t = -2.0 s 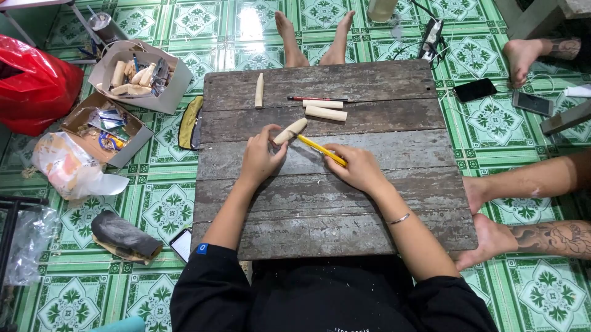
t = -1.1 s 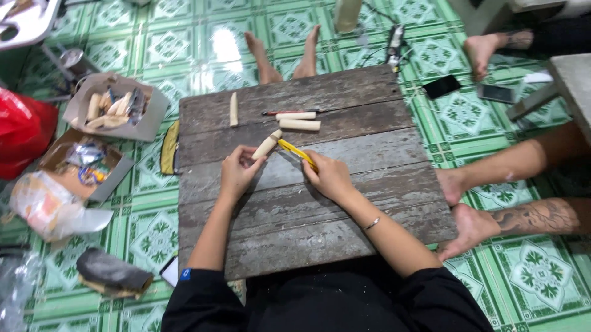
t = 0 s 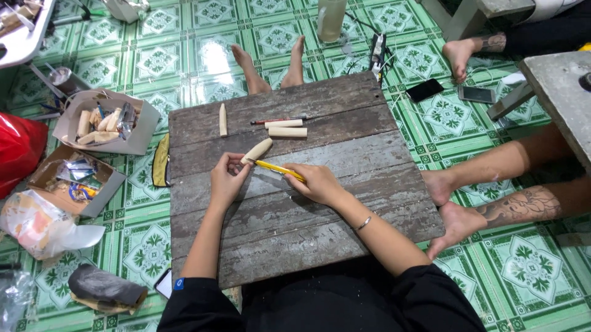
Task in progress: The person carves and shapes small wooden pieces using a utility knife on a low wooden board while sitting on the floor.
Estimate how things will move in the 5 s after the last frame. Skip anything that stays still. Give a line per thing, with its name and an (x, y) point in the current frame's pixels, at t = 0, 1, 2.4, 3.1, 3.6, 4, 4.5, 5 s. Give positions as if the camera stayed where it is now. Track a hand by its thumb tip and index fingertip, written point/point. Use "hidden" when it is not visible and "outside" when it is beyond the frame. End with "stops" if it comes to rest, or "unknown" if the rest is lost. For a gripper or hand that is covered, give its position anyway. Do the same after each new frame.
yellow utility knife: (277, 169) (285, 148) (275, 151) (275, 160) (272, 149) (268, 159) (272, 157) (277, 160)
left hand: (251, 165)/(244, 159) (252, 165)/(244, 158) (251, 164)/(244, 158) (248, 166)/(234, 146) (250, 167)/(236, 147) (250, 168)/(236, 147) (249, 169)/(235, 145) (250, 165)/(247, 155)
right hand: (290, 175)/(283, 167) (296, 166)/(290, 142) (290, 174)/(279, 165) (281, 190)/(273, 167) (278, 194)/(268, 160) (277, 194)/(267, 167) (282, 181)/(273, 165) (289, 177)/(280, 166)

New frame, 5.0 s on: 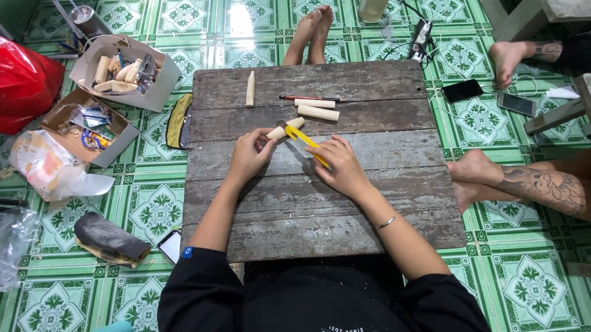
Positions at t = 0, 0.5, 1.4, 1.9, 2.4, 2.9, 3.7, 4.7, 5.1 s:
yellow utility knife: (306, 142) (306, 138) (304, 139) (306, 128) (303, 134) (302, 141) (305, 135) (304, 132) (300, 142)
left hand: (275, 143)/(273, 132) (275, 143)/(271, 132) (274, 143)/(271, 132) (273, 144)/(270, 133) (273, 144)/(270, 133) (271, 140)/(267, 129) (271, 141)/(267, 130) (270, 141)/(262, 124) (270, 141)/(256, 122)
right hand: (315, 162)/(308, 149) (318, 164)/(315, 159) (314, 166)/(309, 160) (310, 166)/(304, 148) (309, 167)/(304, 155) (310, 167)/(307, 161) (315, 162)/(307, 155) (313, 165)/(304, 155) (310, 170)/(302, 161)

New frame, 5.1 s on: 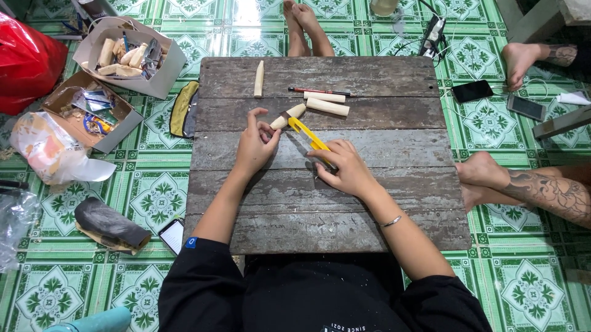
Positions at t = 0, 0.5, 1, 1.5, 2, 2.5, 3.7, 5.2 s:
left hand: (278, 133)/(266, 113) (279, 133)/(267, 117) (280, 134)/(276, 123) stops
right hand: (317, 165)/(311, 155) (317, 167)/(311, 158) (319, 163)/(312, 147) (319, 162)/(313, 150) (319, 161)/(314, 152) (320, 161)/(315, 156) (321, 159)/(318, 158) (322, 157)/(325, 159)

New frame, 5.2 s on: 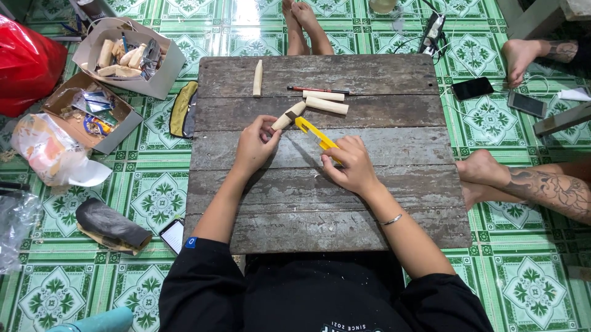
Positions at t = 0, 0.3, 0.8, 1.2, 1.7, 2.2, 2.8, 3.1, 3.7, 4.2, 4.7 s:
left hand: (279, 134)/(276, 122) (280, 134)/(276, 122) (280, 134)/(276, 122) (280, 133)/(276, 123) (280, 134)/(276, 123) (280, 134)/(276, 122) (278, 137)/(274, 127) (273, 134)/(269, 124) (271, 139)/(266, 130) stops
right hand: (322, 155)/(325, 158) (321, 156)/(325, 159) (321, 154)/(327, 159) (325, 151)/(329, 156) (327, 149)/(330, 154) (325, 151)/(332, 158) (329, 163)/(330, 159) (324, 165)/(324, 162) (319, 173)/(317, 167) (319, 170)/(317, 158) (313, 171)/(315, 169)

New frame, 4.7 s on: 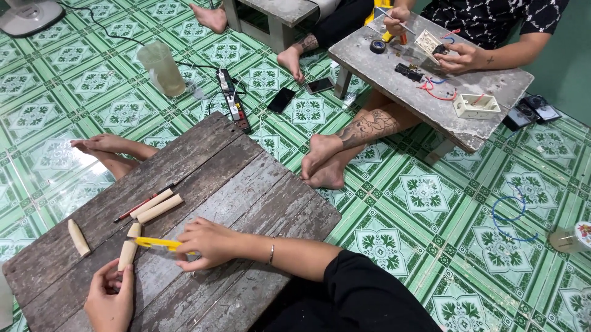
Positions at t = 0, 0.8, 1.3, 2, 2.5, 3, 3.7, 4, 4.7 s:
tapered pale wooden piece: (129, 247) (130, 242) (127, 245) (150, 247) (175, 263) (142, 264) stops
yellow utility knife: (161, 243) (156, 242) (152, 238) (182, 205) (169, 228) (173, 260) (171, 258) (173, 255) (174, 252)
left hand: (128, 269)/(117, 266) (128, 263)/(116, 261) (122, 267)/(114, 262) (152, 269)/(148, 256) (177, 265)/(188, 247) (171, 277)/(143, 240) (170, 269)/(144, 241) (169, 265)/(145, 239) (170, 264)/(134, 240)
right hand: (182, 265)/(185, 260) (177, 261)/(180, 255) (175, 258)/(180, 255) (187, 222)/(172, 207) (188, 226)/(170, 235) (188, 264)/(176, 252) (185, 260)/(176, 247) stops

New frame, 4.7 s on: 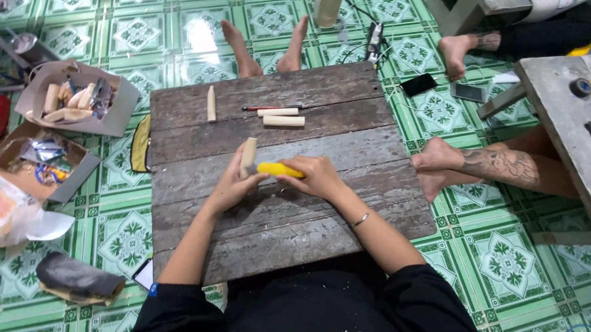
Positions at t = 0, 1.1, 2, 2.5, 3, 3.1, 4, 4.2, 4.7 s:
left hand: (268, 176)/(251, 139) (266, 169)/(249, 135) (268, 176)/(250, 142) (270, 175)/(249, 139) (269, 173)/(252, 139) (268, 172)/(251, 139) (268, 173)/(252, 144) (269, 177)/(255, 142) (274, 172)/(262, 135)

